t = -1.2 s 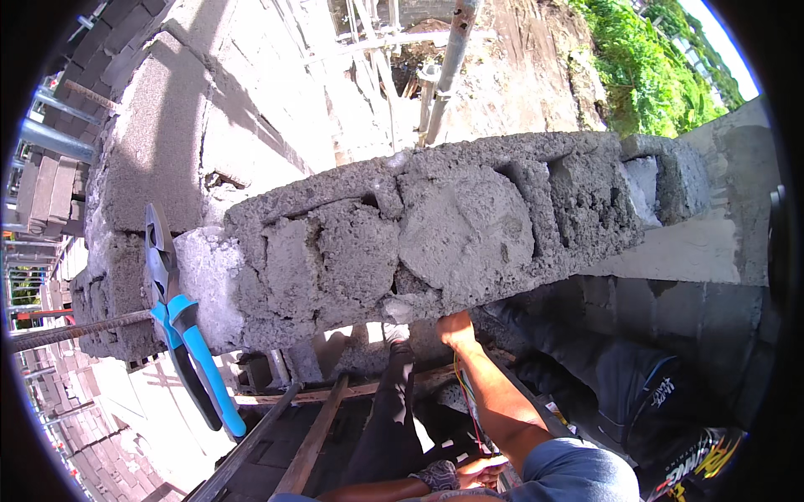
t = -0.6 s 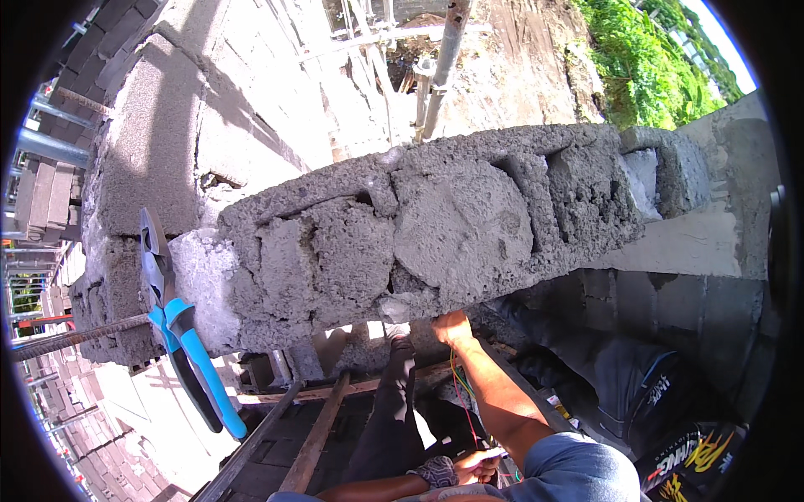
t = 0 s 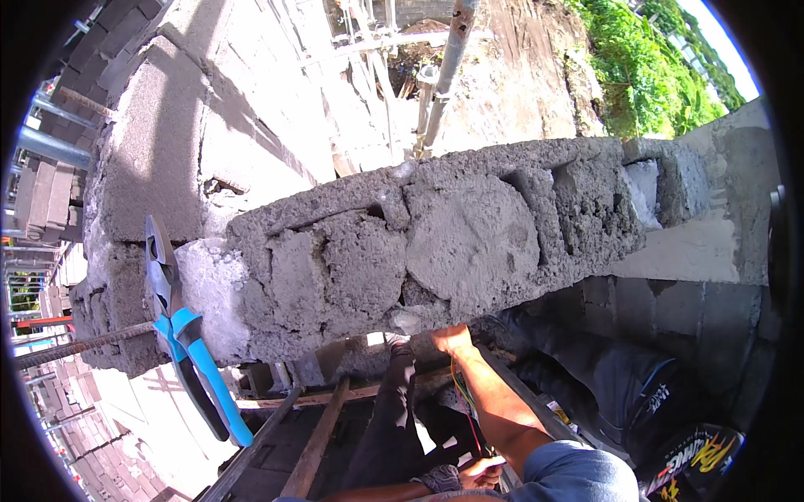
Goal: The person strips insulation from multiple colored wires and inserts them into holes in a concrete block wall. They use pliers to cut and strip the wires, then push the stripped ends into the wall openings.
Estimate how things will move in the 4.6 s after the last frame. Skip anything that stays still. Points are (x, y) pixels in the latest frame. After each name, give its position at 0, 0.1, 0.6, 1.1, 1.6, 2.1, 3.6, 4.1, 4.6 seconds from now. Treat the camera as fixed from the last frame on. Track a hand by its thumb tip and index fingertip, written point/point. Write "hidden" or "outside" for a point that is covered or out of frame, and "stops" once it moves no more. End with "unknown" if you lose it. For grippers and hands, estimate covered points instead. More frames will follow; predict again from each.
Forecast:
bundle of red, yellow and green wires: (464, 399) (461, 397) (456, 397) (439, 387) (436, 374) (510, 457) (518, 487) (496, 477) (505, 474)
left hand: (500, 458)/(489, 470) (498, 457)/(488, 469) (495, 454)/(484, 469) (475, 453)/(467, 467) (465, 437)/(457, 449) (469, 394)/(460, 408) (488, 472)/(505, 451) (480, 493)/(466, 478) (485, 486)/(462, 467)
right hand: (428, 329)/(440, 331) (427, 330)/(440, 329) (423, 330)/(438, 306) (422, 324)/(440, 305) (431, 347)/(440, 321) (468, 365)/(471, 353) (480, 494)/(483, 483) (500, 488)/(510, 479) (504, 487)/(509, 482)

